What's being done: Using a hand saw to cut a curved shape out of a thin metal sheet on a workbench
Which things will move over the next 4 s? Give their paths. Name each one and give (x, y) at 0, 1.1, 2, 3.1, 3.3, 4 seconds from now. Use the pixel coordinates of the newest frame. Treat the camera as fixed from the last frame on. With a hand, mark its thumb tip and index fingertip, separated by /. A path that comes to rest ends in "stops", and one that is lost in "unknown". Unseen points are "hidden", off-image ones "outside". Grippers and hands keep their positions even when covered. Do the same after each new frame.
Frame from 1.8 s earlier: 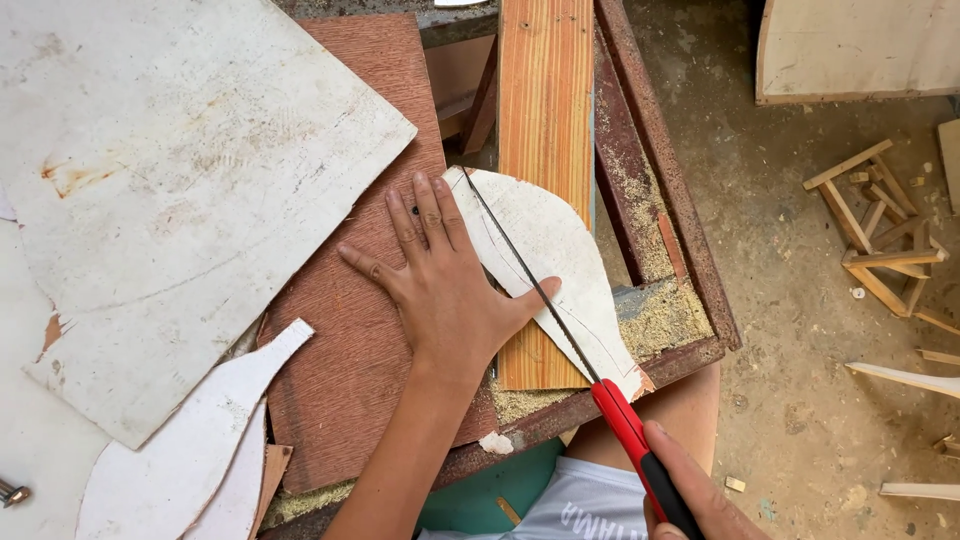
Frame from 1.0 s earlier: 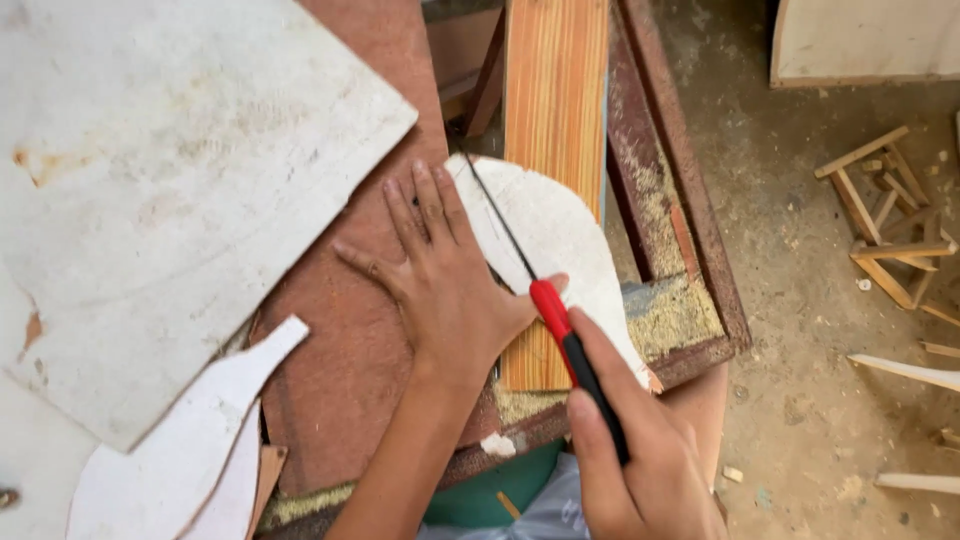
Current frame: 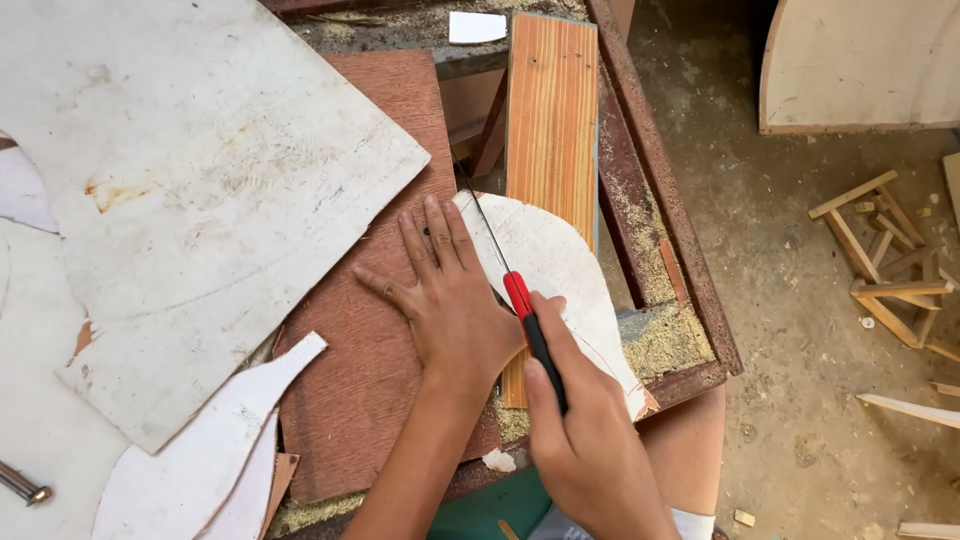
hand saw with red and black handle: (513, 280) (508, 249) (549, 320) (503, 256) (506, 249) (571, 317)
white curved sheet piece with pencil lines: (552, 279) (548, 259) (546, 276) stops
left hand: (540, 291)/(447, 203) (514, 273)/(450, 197) (570, 301)/(450, 195) (516, 271)/(449, 200) (520, 274)/(450, 200) (567, 305)/(452, 194)
right hand: (538, 375)/(541, 299) (526, 313)/(523, 258) (591, 419)/(585, 338) (528, 335)/(521, 268) (529, 323)/(528, 261) (614, 422)/(609, 345)

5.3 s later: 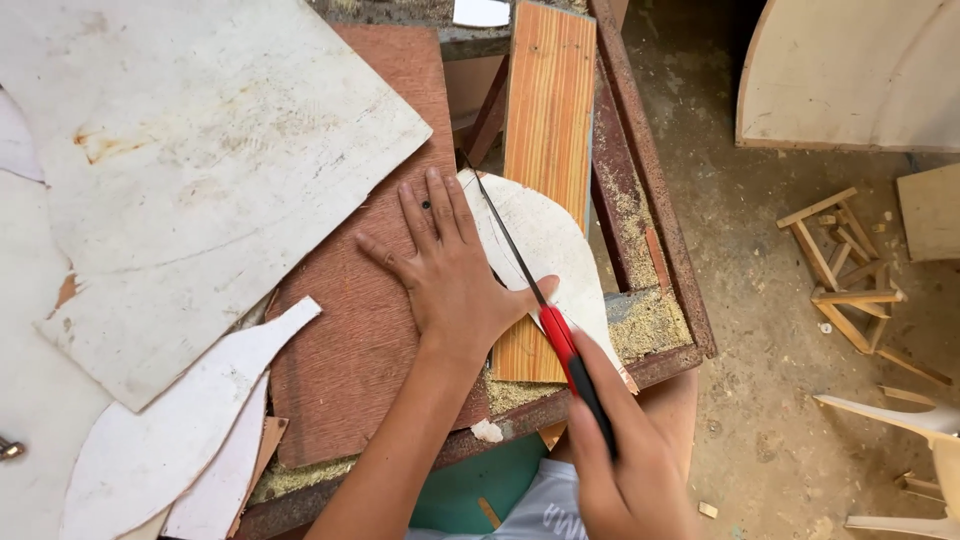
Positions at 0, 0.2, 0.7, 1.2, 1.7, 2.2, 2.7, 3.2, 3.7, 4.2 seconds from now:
hand saw with red and black handle: (549, 315) (521, 255) (505, 232) (495, 197) (549, 300) (577, 349) (506, 245) (536, 294) (528, 298) (545, 286)
left hand: (561, 281)/(450, 174) (523, 269)/(450, 176) (507, 256)/(451, 178) (498, 247)/(448, 176) (560, 289)/(449, 176) (561, 283)/(448, 176) (509, 261)/(446, 181) (524, 273)/(454, 176) (475, 232)/(455, 172) (519, 320)/(522, 271)
right hand: (577, 401)/(571, 329) (541, 343)/(539, 273) (524, 300)/(523, 243) (512, 262)/(520, 212) (585, 395)/(590, 326) (625, 452)/(609, 374) (523, 317)/(519, 254) (557, 371)/(561, 313) (540, 374)/(547, 307) (571, 360)/(562, 294)

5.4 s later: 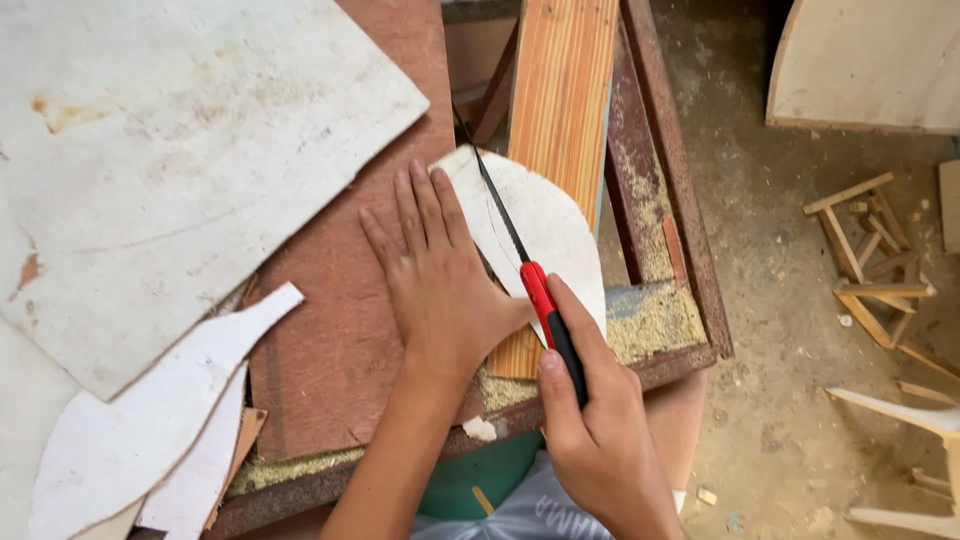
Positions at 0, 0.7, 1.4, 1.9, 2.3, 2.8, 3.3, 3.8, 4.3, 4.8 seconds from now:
hand saw with red and black handle: (531, 272) (527, 280) (501, 224) (504, 166) (561, 328) (568, 380) (552, 381) (580, 366) (737, 504) (662, 515)
white curved sheet piece with pencil lines: (537, 235) (534, 247) (532, 232) (520, 228) (542, 253) (545, 261) (556, 266) (681, 135) stops
left hand: (554, 275)/(436, 167) (540, 279)/(434, 166) (483, 233)/(435, 166) (508, 245)/(432, 169) (572, 295)/(440, 167) (572, 294)/(439, 168) (573, 291)/(440, 166) (499, 248)/(439, 180) (470, 235)/(453, 184) (330, 359)/(313, 309)
right hand: (546, 356)/(548, 277) (543, 372)/(548, 292) (512, 304)/(510, 232) (519, 250)/(520, 184) (581, 433)/(591, 358) (588, 496)/(598, 411) (628, 407)/(622, 412) (829, 235)/(806, 218) (779, 136)/(749, 116) (621, 235)/(622, 219)

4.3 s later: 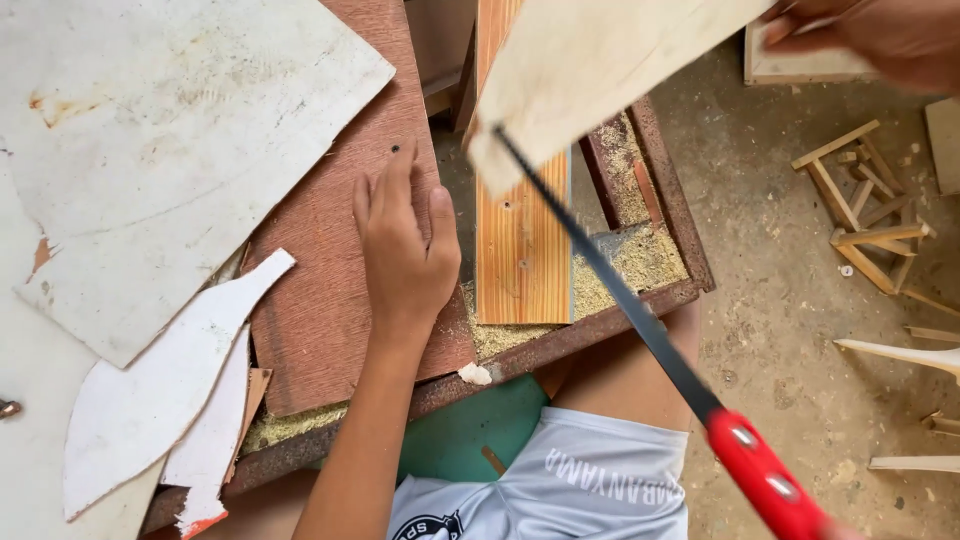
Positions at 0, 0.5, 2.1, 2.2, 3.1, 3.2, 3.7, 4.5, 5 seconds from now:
hand saw with red and black handle: (723, 424) (656, 447) hidden (841, 221) (571, 293) (566, 294) (551, 288) (548, 268) (536, 266)
white curved sheet piece with pencil lines: (603, 52) (603, 52) (371, 272) (372, 274) (329, 244) (324, 246) stops
left hand: (439, 187)/(419, 143) (317, 304)/(299, 264) (287, 359)/(154, 369) (348, 323)/(214, 322) (466, 203)/(411, 124) (465, 202)/(410, 120) (465, 202)/(413, 125) stops
right hand: (719, 70)/(691, 56) (588, 185)/(591, 174) unknown

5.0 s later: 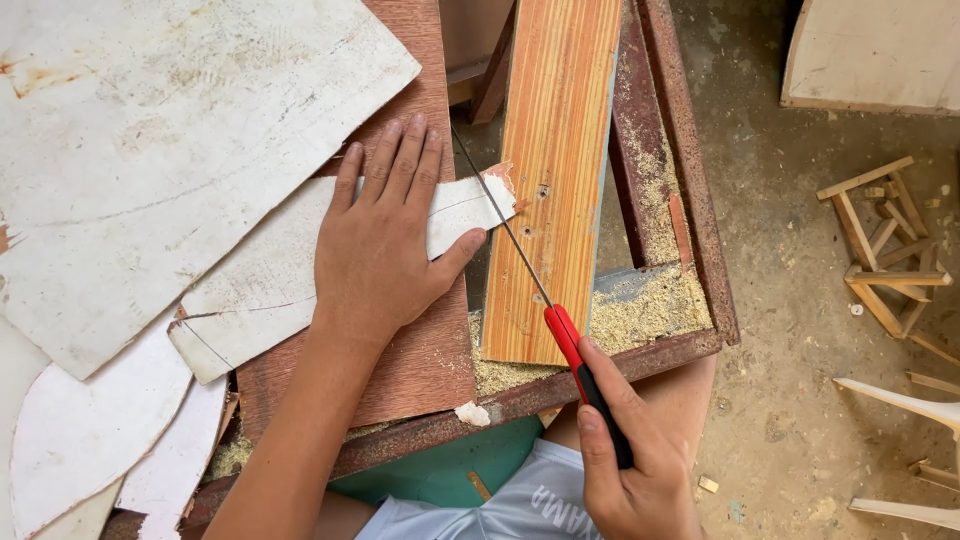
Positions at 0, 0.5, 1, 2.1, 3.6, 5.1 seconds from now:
hand saw with red and black handle: (555, 314) (559, 313) (555, 308) (527, 309) (514, 257) (501, 222)
white curved sheet piece with pencil lines: (312, 267) (312, 261) (308, 233) stops
left hand: (484, 230)/(438, 135) (485, 229)/(439, 128) (478, 222)/(450, 120) (480, 230)/(454, 131) stops
right hand: (590, 414)/(592, 347) (594, 417)/(599, 344) (586, 415)/(593, 340) (538, 415)/(554, 332) (527, 345)/(541, 282) (507, 299)/(517, 235)

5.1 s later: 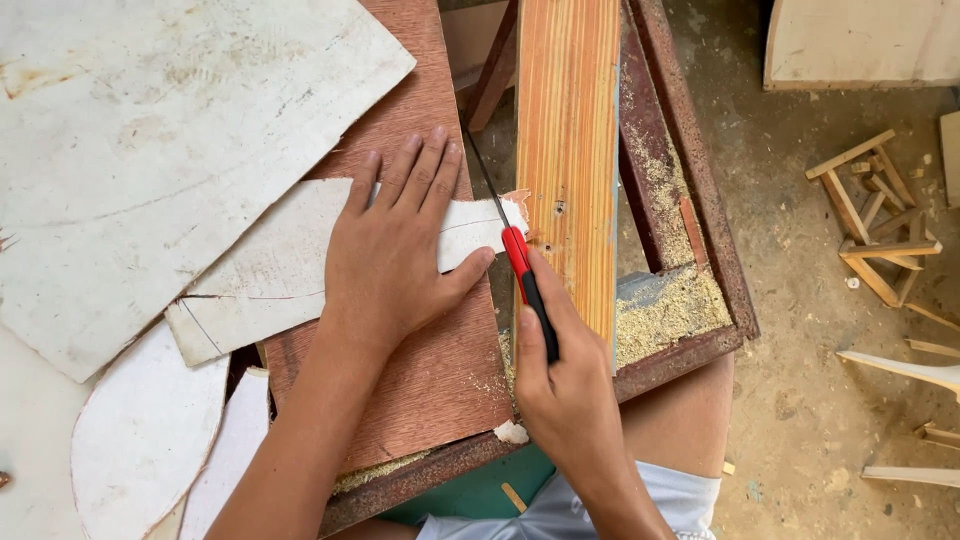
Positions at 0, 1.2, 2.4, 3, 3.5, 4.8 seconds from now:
hand saw with red and black handle: (511, 237) (584, 370) (580, 375) (558, 348) (562, 339) (553, 235)
right hand: (523, 314)/(528, 249) (617, 472)/(625, 405) (615, 476)/(624, 409) (584, 450)/(588, 378) (592, 439)/(592, 366) (578, 320)/(575, 246)

